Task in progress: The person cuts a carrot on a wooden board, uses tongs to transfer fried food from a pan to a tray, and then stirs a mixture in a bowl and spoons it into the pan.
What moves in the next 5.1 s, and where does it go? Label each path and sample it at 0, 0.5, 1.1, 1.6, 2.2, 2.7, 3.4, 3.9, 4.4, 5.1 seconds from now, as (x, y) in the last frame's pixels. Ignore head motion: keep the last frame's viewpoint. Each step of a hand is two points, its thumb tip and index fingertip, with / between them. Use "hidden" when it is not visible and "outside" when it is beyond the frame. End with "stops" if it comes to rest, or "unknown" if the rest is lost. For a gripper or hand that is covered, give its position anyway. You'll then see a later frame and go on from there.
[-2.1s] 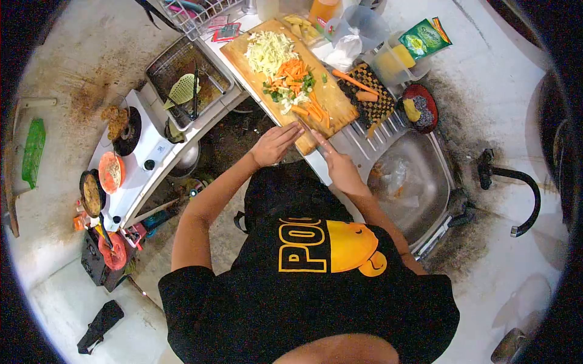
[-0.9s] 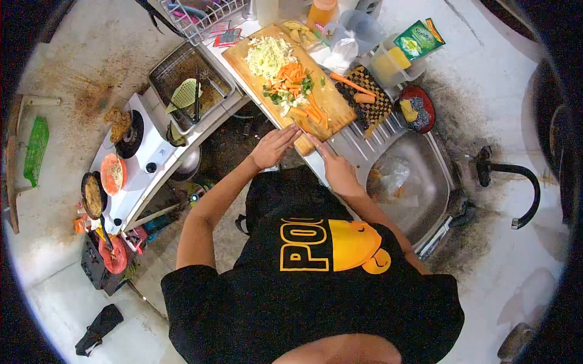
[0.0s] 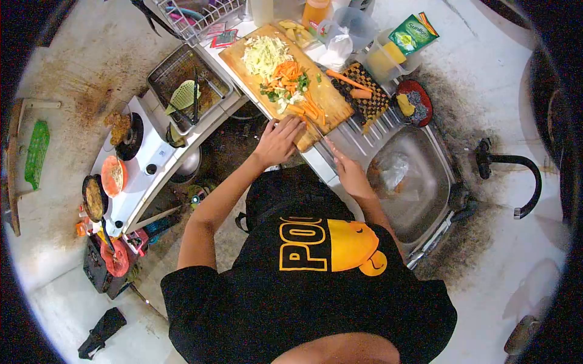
kitchen knife: (321, 136) (324, 132) (318, 130) (316, 132) (315, 133) (317, 136) (308, 132) (307, 131) (306, 130) (308, 137)
left hand: (293, 148)/(304, 121) (296, 150)/(307, 124) (292, 147)/(305, 121) (289, 144)/(306, 120) (286, 143)/(305, 119) (284, 143)/(304, 120) (278, 138)/(299, 118) (274, 137)/(298, 118) (275, 138)/(299, 118) (284, 114)/(291, 105)
right hand: (336, 160)/(331, 141) (339, 158)/(334, 140) (332, 161)/(324, 136) (328, 162)/(325, 138) (326, 162)/(323, 137) (329, 167)/(326, 143) (312, 162)/(313, 137) (309, 163)/(313, 138) (308, 163)/(311, 138) (317, 166)/(317, 145)

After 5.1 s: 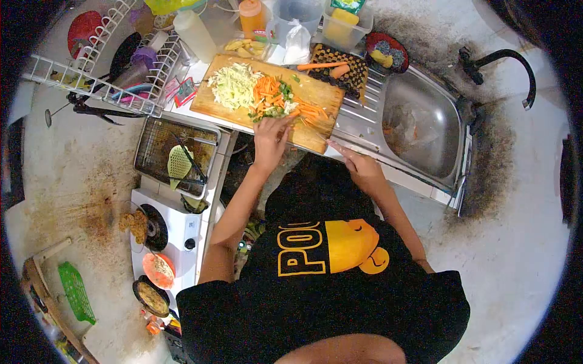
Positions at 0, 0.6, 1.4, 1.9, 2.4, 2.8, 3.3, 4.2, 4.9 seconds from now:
kitchen knife: (322, 138) (318, 134) (348, 138) (334, 141) (321, 135) (317, 130) (312, 126) (335, 121) (323, 130)
carrot piece: hidden hidden (310, 110) (303, 131) (311, 135) (307, 133) (306, 130) (312, 125) (311, 127)
left hand: (287, 130)/(289, 118) (280, 136)/(277, 129) (310, 108)/(307, 99) (303, 133)/(299, 135) (305, 132)/(304, 138) (305, 131)/(303, 136) (303, 132)/(301, 134) (308, 134)/(301, 121) (306, 148)/(308, 125)
right hand: (345, 159)/(334, 141) (338, 152)/(326, 138) (366, 169)/(357, 137) (359, 165)/(342, 139) (348, 156)/(328, 134) (341, 148)/(324, 129) (336, 140)/(316, 124) (354, 140)/(343, 118) (348, 152)/(333, 129)

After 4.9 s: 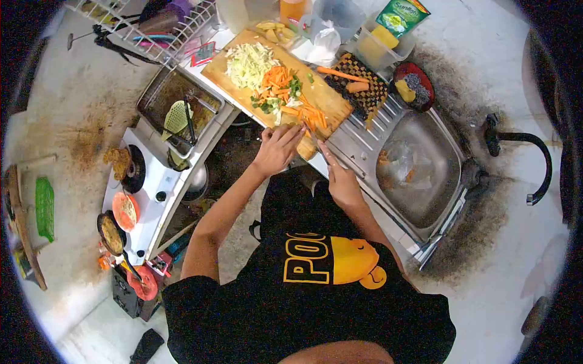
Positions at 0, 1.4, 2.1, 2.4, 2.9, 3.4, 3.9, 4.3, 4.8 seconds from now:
kitchen knife: (314, 139) (327, 138) (322, 135) (323, 134) (314, 137) (308, 120) (327, 132) (330, 135) (334, 134)
left hand: (293, 149)/(303, 128) (291, 143)/(301, 124) (297, 145)/(307, 124) (295, 141)/(305, 124) (291, 140)/(305, 124) (292, 140)/(304, 124) (303, 142)/(316, 120) (305, 139)/(318, 120) (306, 140)/(322, 120)
right hand: (331, 169)/(324, 142) (340, 170)/(336, 143) (335, 166)/(329, 136) (332, 167)/(329, 140) (322, 172)/(320, 141) (313, 145)/(316, 119) (332, 155)/(334, 131) (336, 160)/(336, 137) (339, 163)/(340, 140)

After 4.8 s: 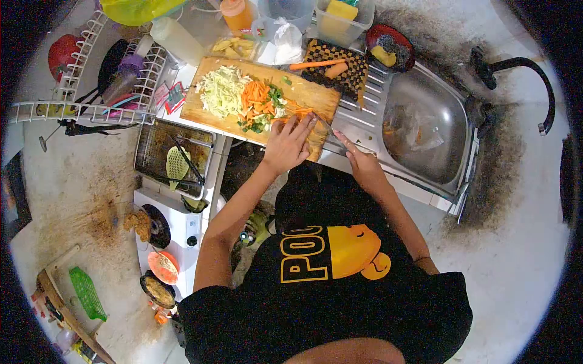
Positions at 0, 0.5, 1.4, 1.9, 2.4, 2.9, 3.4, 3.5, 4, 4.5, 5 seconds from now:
kitchen knife: (332, 128) (333, 126) (326, 116) (324, 105) (322, 124) (326, 134) (319, 140) (317, 140) (307, 136) (303, 137) (295, 133)
carrot piece: hidden hidden hidden hidden (286, 120) (294, 134) (305, 139) (303, 138) (303, 136) (299, 138) (296, 139)
left hand: (306, 144)/(314, 119) (308, 142)/(318, 116) (309, 142)/(316, 115) (300, 143)/(297, 118) (282, 125)/(280, 117) (296, 137)/(292, 135) (298, 136)/(295, 141) (297, 136)/(297, 142) (297, 136)/(293, 140) (296, 139)/(296, 143) (298, 142)/(296, 146)
right hand: (346, 155)/(340, 133) (349, 153)/(342, 131) (336, 137)/(331, 111) (346, 131)/(335, 110) (348, 146)/(331, 128) (348, 154)/(332, 133) (347, 161)/(328, 140) (347, 162)/(326, 140) (331, 152)/(311, 133) (333, 155)/(311, 137) (323, 152)/(301, 130)

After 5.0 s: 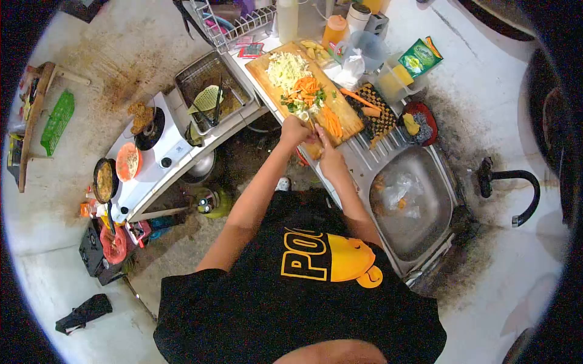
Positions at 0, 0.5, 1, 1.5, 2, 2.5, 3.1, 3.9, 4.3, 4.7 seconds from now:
kitchen knife: (315, 125) (328, 141) (321, 149) (315, 135) (325, 121) (321, 123) (315, 129) (324, 117) (325, 124) (323, 131)
left hand: (312, 133)/(309, 136) (308, 131)/(305, 135) (310, 133)/(304, 137) (311, 131)/(306, 134) (305, 126)/(309, 124) (303, 141)/(317, 125) stops
right hand: (324, 153)/(321, 125) (331, 160)/(332, 137) (325, 172)/(326, 146) (311, 173)/(319, 145) (327, 153)/(336, 130) (326, 155)/(330, 132) (316, 162)/(323, 141) (325, 152)/(332, 130) (327, 158)/(333, 135) (327, 165)/(332, 143)

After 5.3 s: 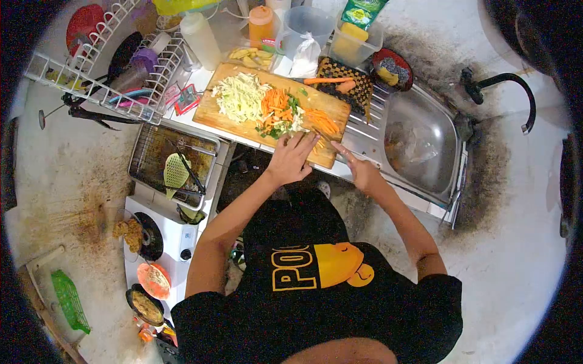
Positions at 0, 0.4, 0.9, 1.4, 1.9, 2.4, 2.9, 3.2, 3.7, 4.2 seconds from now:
kitchen knife: (329, 139) (337, 125) (361, 123) (345, 115) (318, 94) (348, 154) hidden hidden hidden hidden
black tongs: (190, 173) (190, 173) (190, 173) (190, 173) (190, 173) (190, 173) (190, 173) (190, 173) (181, 162) (173, 160)
left hand: (307, 164)/(315, 136) (309, 166)/(317, 136) (318, 163)/(312, 142) (295, 137)/(286, 127) (278, 238)/(272, 234) (274, 273)/(270, 269) (274, 326)/(274, 323) (277, 329)/(279, 325) (258, 301)/(263, 299) (205, 310)/(205, 307)
right hand: (352, 169)/(337, 142) (353, 146)/(343, 123) (362, 143)/(357, 118) (349, 131)/(339, 108) (327, 105)/(321, 79) (294, 253)/(297, 248) (238, 281)/(229, 281) (234, 294)/(230, 292) (182, 194)/(177, 168) (176, 199)/(186, 175)

